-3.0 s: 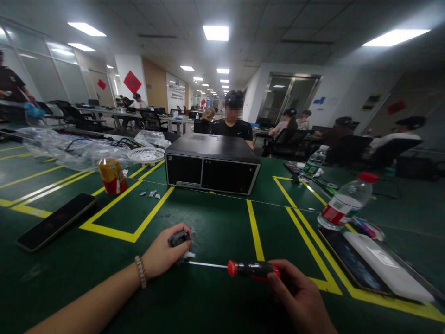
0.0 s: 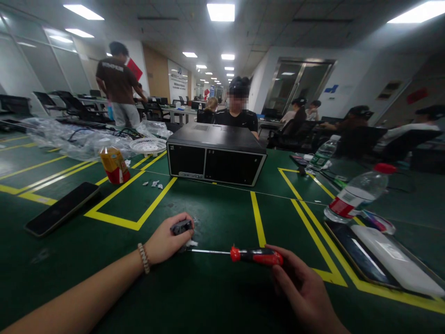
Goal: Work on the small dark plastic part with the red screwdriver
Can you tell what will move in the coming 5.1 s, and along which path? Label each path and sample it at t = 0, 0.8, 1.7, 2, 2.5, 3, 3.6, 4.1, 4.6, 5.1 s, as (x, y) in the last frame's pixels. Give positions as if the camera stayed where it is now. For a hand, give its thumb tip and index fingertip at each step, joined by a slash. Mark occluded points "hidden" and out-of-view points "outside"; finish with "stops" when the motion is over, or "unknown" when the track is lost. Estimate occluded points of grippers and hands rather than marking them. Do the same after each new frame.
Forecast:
red and black screwdriver: (245, 255) (246, 259) (246, 261) (248, 258) (249, 268) (249, 267) (248, 260) stops
left hand: (194, 232)/(193, 229) (195, 235)/(194, 233) (197, 241)/(198, 237) stops
right hand: (271, 262)/(263, 250) (274, 259)/(265, 250) (270, 260)/(263, 243) (270, 269)/(266, 247) (268, 266)/(269, 279) (266, 264)/(267, 276) (264, 261)/(260, 258) stops

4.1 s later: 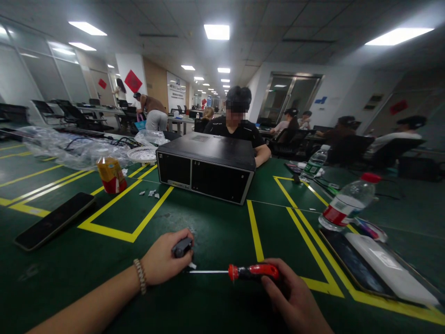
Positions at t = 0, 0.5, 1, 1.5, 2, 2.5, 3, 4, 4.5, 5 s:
left hand: (193, 252)/(195, 249) (192, 252)/(194, 249) (193, 252)/(194, 249) (193, 252)/(194, 248) (193, 252)/(194, 248) (192, 247)/(193, 244) (191, 244)/(192, 241) stops
right hand: (261, 273)/(256, 269) (261, 273)/(257, 269) (261, 273)/(257, 268) (261, 273)/(257, 268) (261, 274)/(257, 267) (264, 274)/(261, 278) (263, 273)/(259, 265) (268, 273)/(266, 288) (266, 273)/(261, 278) (266, 274)/(261, 279)

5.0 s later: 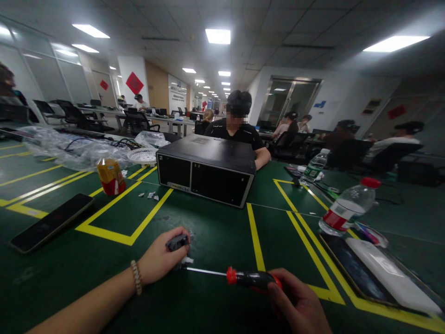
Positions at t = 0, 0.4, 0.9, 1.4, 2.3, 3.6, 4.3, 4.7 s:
right hand: (266, 280)/(260, 284) (267, 280)/(261, 283) (266, 283)/(260, 265) (266, 284)/(261, 262) (266, 282)/(260, 278) (267, 284)/(261, 275) (269, 286)/(266, 266) (269, 280)/(264, 274)

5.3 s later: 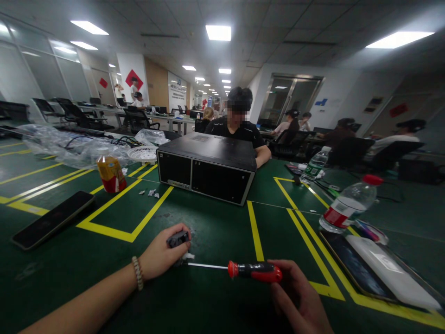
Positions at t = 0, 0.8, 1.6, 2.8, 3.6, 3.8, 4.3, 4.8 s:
right hand: (271, 278)/(265, 267) (271, 278)/(268, 288) (269, 276)/(265, 281) (267, 274)/(263, 279) (267, 273)/(263, 263) (265, 277)/(263, 261) (270, 274)/(262, 264) (270, 274)/(262, 271)

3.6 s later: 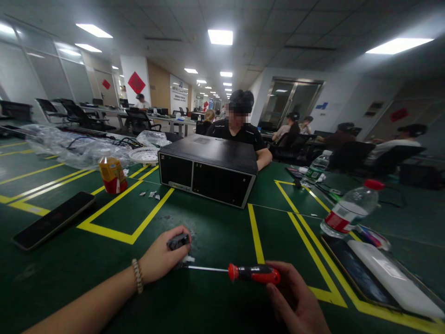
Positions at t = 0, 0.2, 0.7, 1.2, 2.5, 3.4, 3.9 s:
right hand: (268, 278)/(264, 268) (267, 282)/(264, 266) (271, 279)/(263, 268) (271, 279)/(263, 276) (273, 282)/(268, 291) (269, 282)/(264, 262) (270, 282)/(265, 283)

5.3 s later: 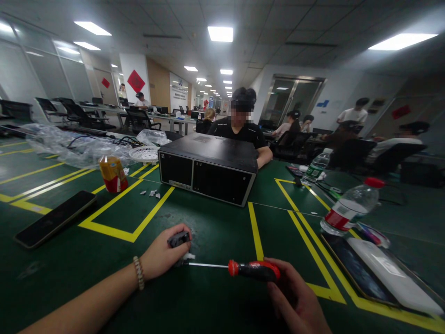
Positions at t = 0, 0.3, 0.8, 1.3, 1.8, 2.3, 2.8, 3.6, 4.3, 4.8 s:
red and black screwdriver: (243, 268) (243, 271) (243, 272) (242, 272) (243, 273) (244, 278) (241, 271) stops
right hand: (267, 279)/(262, 268) (266, 278)/(262, 273) (266, 280)/(263, 278) (265, 283)/(263, 277) (265, 281)/(262, 276) (265, 283)/(264, 286) (266, 285)/(260, 259) (267, 279)/(266, 263) (273, 281)/(267, 265) (271, 278)/(268, 273)

